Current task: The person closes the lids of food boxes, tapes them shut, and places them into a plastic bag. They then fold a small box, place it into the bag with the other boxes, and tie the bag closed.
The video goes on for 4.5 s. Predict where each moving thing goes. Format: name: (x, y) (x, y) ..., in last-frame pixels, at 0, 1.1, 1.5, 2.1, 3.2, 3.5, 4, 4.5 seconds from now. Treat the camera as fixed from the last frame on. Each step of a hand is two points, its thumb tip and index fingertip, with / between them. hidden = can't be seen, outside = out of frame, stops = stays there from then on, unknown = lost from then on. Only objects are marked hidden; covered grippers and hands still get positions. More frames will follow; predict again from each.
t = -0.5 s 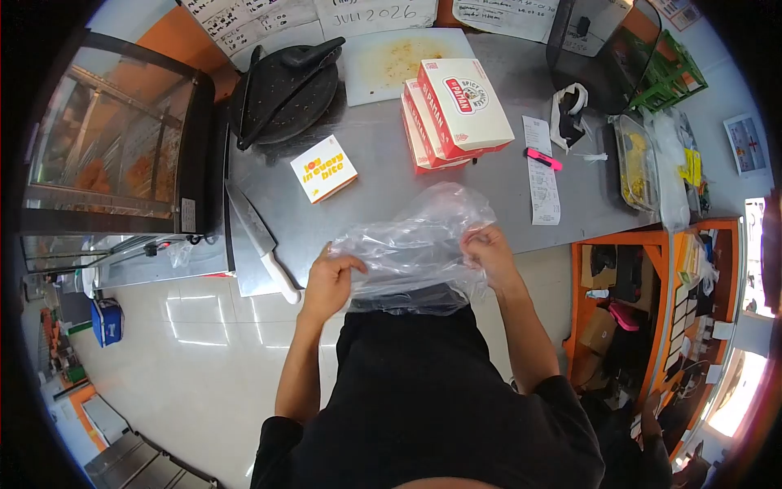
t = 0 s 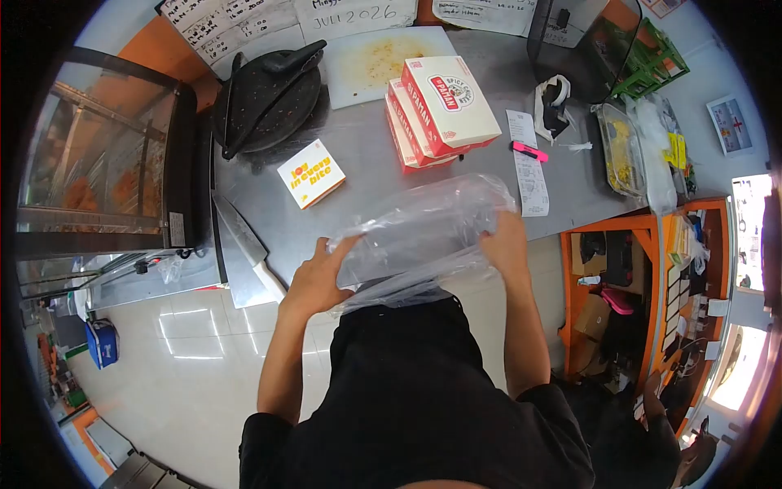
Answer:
clear plastic bag: (422, 242) (408, 248) (391, 246) (380, 251) (364, 260) (366, 255) (374, 248) (373, 253)
red and white chicken box: (451, 104) (394, 148) (384, 245) (379, 247) hidden hidden hidden hidden
red and white chicken box: (414, 126) (414, 126) (414, 126) (418, 118) (377, 249) (377, 249) (377, 249) hidden
red and white chicken box: (402, 141) (402, 141) (402, 141) (402, 141) (402, 141) (402, 141) (370, 125) (373, 247)
left hand: (347, 292)/(359, 240) (339, 287)/(351, 249) (326, 289)/(327, 235) (323, 293)/(300, 250) (320, 289)/(293, 240) (318, 294)/(292, 246) (317, 283)/(293, 233) (288, 305)/(280, 252)
right hand: (484, 234)/(488, 202) (422, 197)/(396, 94) (407, 276)/(349, 245) (405, 118)/(423, 66) (312, 208)/(285, 162) (330, 175)/(306, 118) (386, 154)/(362, 68) (393, 290)/(335, 249)

